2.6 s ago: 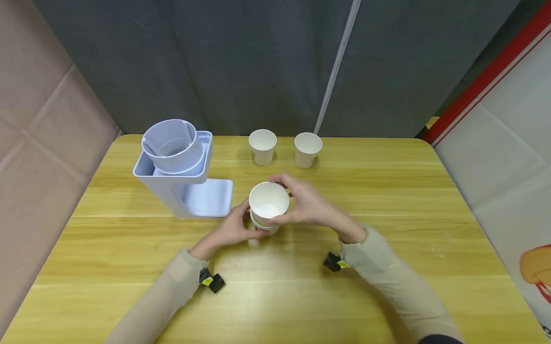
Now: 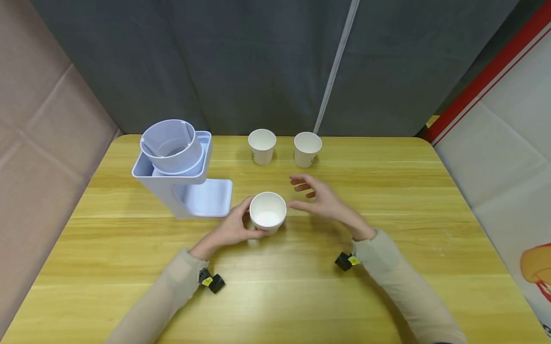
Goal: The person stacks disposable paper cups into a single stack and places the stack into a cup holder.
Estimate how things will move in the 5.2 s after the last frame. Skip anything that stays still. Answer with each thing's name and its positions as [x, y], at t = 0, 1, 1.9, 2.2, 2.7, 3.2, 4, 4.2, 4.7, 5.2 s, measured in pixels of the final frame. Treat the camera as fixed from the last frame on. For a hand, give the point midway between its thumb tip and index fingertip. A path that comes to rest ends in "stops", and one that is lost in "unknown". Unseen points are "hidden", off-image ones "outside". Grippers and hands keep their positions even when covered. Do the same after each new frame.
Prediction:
white paper cup: [307, 149] [307, 149] [307, 149] [307, 149] [306, 149] [308, 150] [302, 155] [300, 158] [291, 168] hidden
right hand: [290, 191] [313, 165] [317, 141] [314, 141] [308, 142] [308, 143] [302, 152] [299, 155] [289, 167] unknown

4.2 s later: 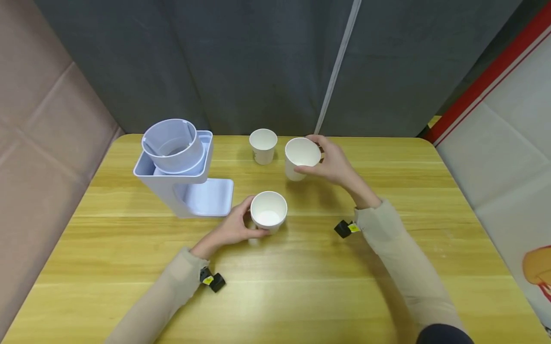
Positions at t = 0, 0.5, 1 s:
white paper cup: [301, 158] [291, 168] hidden
right hand: [300, 155] [291, 167] unknown

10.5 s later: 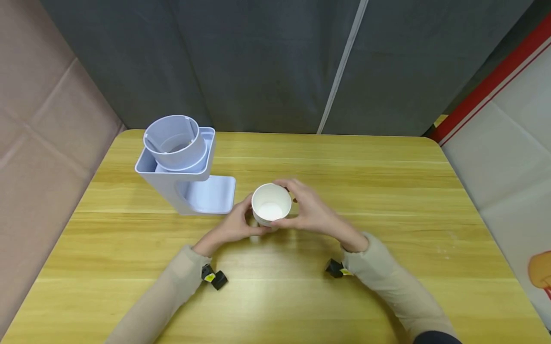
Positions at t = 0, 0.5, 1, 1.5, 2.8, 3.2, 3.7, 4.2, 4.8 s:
white paper cup: [269, 226] [269, 227] [269, 227] [269, 227] [268, 225] [267, 225] [265, 219] [262, 212] hidden
white paper cup: [271, 204] [271, 207] [271, 207] [271, 207] [269, 204] [268, 203] [265, 195] [261, 186] hidden
left hand: [268, 212] [268, 213] [268, 213] [269, 213] [266, 212] [264, 211] [260, 204] [258, 195] unknown
right hand: [271, 205] [271, 206] [271, 207] [271, 207] [271, 207] [270, 205] [266, 197] [264, 187] unknown

